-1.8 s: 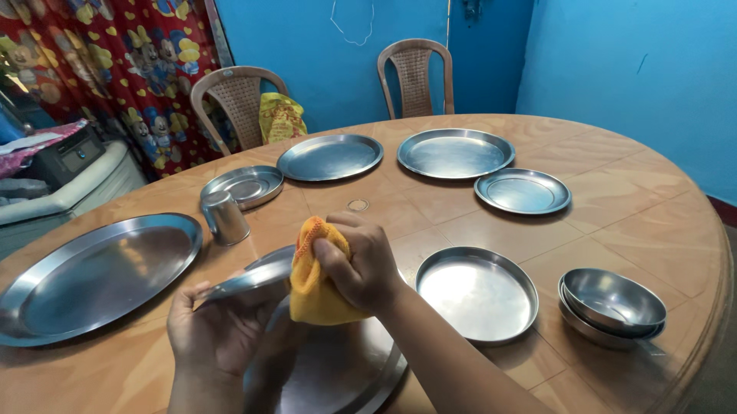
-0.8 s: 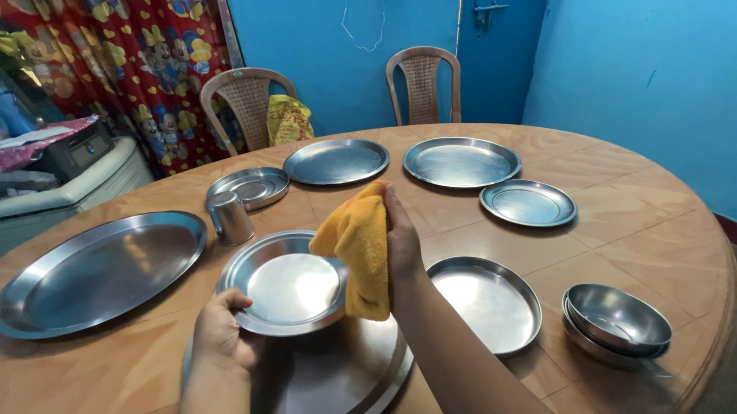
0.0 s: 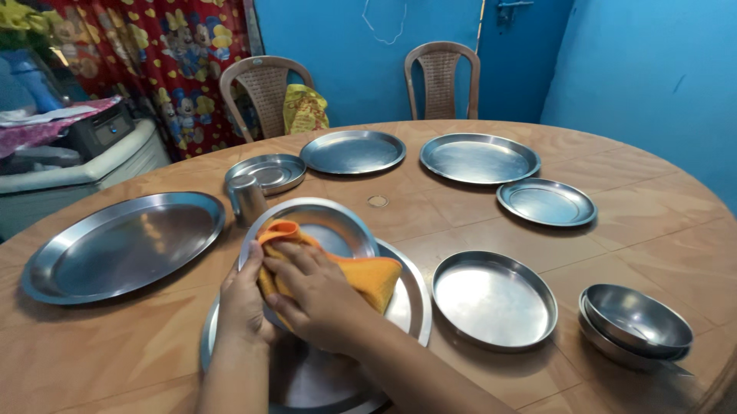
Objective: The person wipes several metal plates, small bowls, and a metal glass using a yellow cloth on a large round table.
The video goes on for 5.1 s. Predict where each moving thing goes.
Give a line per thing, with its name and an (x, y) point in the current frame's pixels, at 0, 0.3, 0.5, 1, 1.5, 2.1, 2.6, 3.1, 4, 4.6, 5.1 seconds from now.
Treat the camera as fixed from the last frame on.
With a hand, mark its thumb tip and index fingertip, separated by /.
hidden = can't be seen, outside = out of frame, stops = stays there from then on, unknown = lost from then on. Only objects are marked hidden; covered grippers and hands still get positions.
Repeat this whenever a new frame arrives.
small deep steel plate: (309, 255) (313, 259) (305, 246) (302, 245) (282, 248) (273, 250) (291, 249) (293, 239) (282, 248) (282, 240) (297, 239)
yellow cloth: (328, 274) (340, 263) (320, 281) (325, 279) (337, 287) (329, 281) (339, 269) (340, 264) (334, 259) (328, 266) (337, 266)
left hand: (252, 243)/(275, 237) (257, 241)/(273, 236) (242, 241)/(266, 233) (246, 241)/(260, 235) (233, 249)/(235, 240) (224, 258)/(221, 238) (261, 257)/(283, 256) (264, 252)/(293, 248) (215, 250)/(255, 234) (228, 246)/(267, 232) (258, 247)/(296, 244)
right hand: (268, 299)/(265, 257) (290, 277)/(295, 229) (273, 307)/(261, 265) (271, 306)/(256, 265) (285, 300)/(283, 253) (297, 325)/(265, 291) (308, 305)/(280, 273) (310, 293)/(281, 267) (313, 289)/(280, 266) (298, 302)/(271, 274) (297, 298)/(277, 266)

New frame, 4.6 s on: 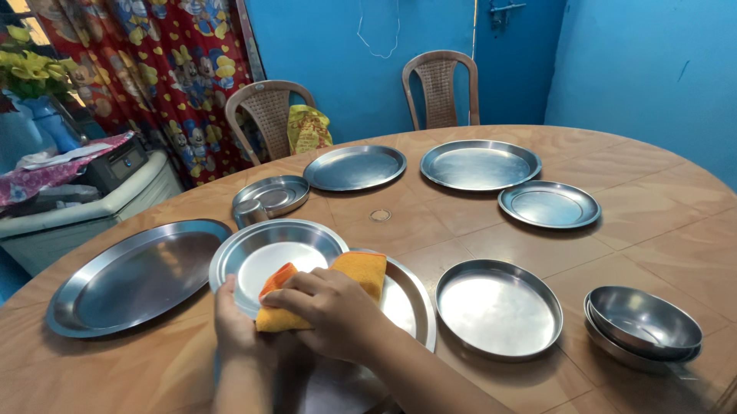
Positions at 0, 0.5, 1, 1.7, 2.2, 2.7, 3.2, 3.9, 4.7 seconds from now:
small deep steel plate: (280, 267) (295, 264) (278, 275) (285, 274) (297, 266) (286, 276) (291, 268) (288, 268) (280, 265)
left hand: (228, 277)/(266, 260) (257, 276)/(295, 270) (216, 284)/(257, 262) (234, 286)/(272, 274) (261, 276)/(297, 271) (227, 282)/(267, 264) (251, 277)/(293, 272) (243, 273)/(293, 262) (187, 300)/(266, 264)
right hand: (295, 329)/(266, 303) (295, 325)/(272, 295) (293, 338)/(263, 314) (289, 343)/(263, 309) (295, 329)/(274, 299) (300, 343)/(270, 311) (295, 329)/(272, 299) (299, 321)/(267, 299) (284, 347)/(263, 307)

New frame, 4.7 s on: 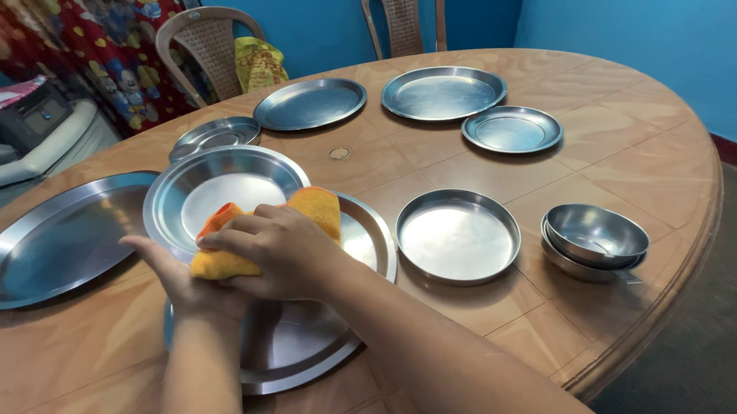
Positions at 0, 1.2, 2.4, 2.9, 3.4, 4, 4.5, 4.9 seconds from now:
small deep steel plate: (227, 205) (267, 209) (259, 211) (187, 203) (204, 221) (220, 216) (225, 212) (224, 208)
yellow cloth: (265, 233) (293, 229) (281, 232) (281, 248) (285, 225) (279, 232) stops
left hand: (119, 246)/(213, 205) (210, 215)/(250, 199) (207, 215)/(246, 199) (158, 240)/(178, 213) (152, 238)/(193, 214) (149, 225)/(209, 206) (172, 222)/(216, 207) (211, 216)/(242, 210)
right hand: (234, 284)/(203, 245) (243, 237)/(232, 183) (236, 244)/(212, 198) (231, 256)/(222, 217) (257, 254)/(246, 220) (247, 252)/(242, 218) (268, 244)/(245, 218) (258, 249)/(241, 223)

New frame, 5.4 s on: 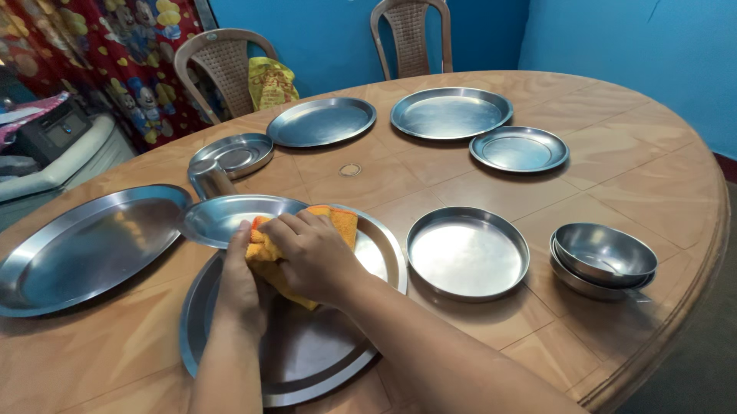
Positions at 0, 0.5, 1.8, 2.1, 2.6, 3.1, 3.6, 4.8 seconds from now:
small deep steel plate: (245, 222) (249, 214) (243, 228) (253, 219) (255, 213) (239, 228) (237, 212) (258, 231)
yellow cloth: (299, 251) (293, 251) (289, 261) (291, 261) (294, 260) (292, 260) (288, 253) (277, 267)
left hand: (240, 225)/(271, 221) (203, 227)/(255, 215) (152, 247)/(228, 219) (210, 226)/(258, 214) (210, 225)/(259, 214) (138, 250)/(226, 212) (160, 248)/(226, 205) (177, 255)/(205, 202)
right hand: (284, 258)/(265, 230) (286, 262)/(269, 233) (278, 276)/(257, 246) (274, 272)/(257, 239) (268, 270)/(256, 241) (274, 282)/(261, 246) (268, 273)/(250, 240) (232, 284)/(223, 223)

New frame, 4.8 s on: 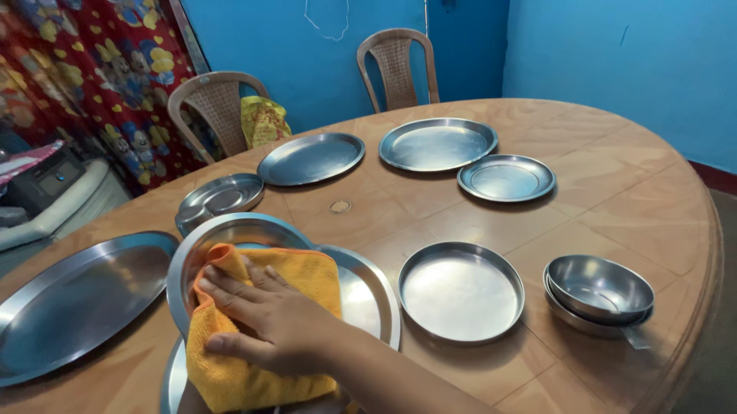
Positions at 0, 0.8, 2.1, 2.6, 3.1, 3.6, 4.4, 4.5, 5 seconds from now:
small deep steel plate: (244, 282) (207, 286) (228, 292) (227, 300) (222, 291) (216, 252) (268, 253) (270, 260) (247, 253)
yellow cloth: (263, 322) (254, 335) (279, 287) (285, 283) (289, 278) (297, 267) (303, 261) (312, 264) (320, 255)
left hand: (159, 315)/(189, 256) (186, 364)/(194, 304) (167, 277)/(179, 295) (190, 282)/(194, 310) (175, 278)/(182, 291) (135, 301)/(180, 265) (216, 269)/(234, 267) (221, 271)/(240, 269) (192, 274)/(212, 268)
right hand: (214, 346)/(206, 278) (208, 379)/(191, 321) (255, 256)/(287, 241) (263, 253)/(282, 233) (276, 237)/(286, 232) (306, 213)/(310, 199) (276, 262)/(270, 216) (287, 249)/(294, 203) (347, 198)/(331, 203)

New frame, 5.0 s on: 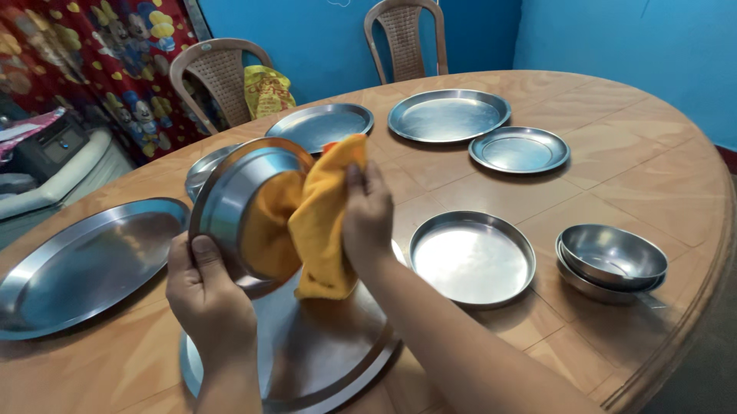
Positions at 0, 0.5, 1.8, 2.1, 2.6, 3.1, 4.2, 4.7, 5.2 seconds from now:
small deep steel plate: (253, 216) (272, 263) (223, 239) (224, 265) (246, 252) (252, 239) (184, 253) (96, 293) (53, 341)
yellow cloth: (326, 221) (288, 228) (295, 256) (316, 251) (316, 239) (276, 266) (252, 299) (273, 302) (276, 306)
left hand: (199, 234)/(219, 230) (246, 247)/(247, 244) (138, 252)/(179, 231) (181, 261)/(220, 230) (218, 262)/(220, 249) (199, 257)/(205, 233) (122, 283)/(134, 266) (65, 333)/(69, 320) (55, 353)/(62, 364)
right hand: (353, 164)/(336, 169) (255, 236)/(272, 211) (281, 204)/(286, 193) (255, 230)/(260, 227) (350, 155)/(339, 171) (241, 280)/(236, 230) (225, 322)/(203, 292) (242, 313)/(224, 292) (249, 315)/(227, 297)

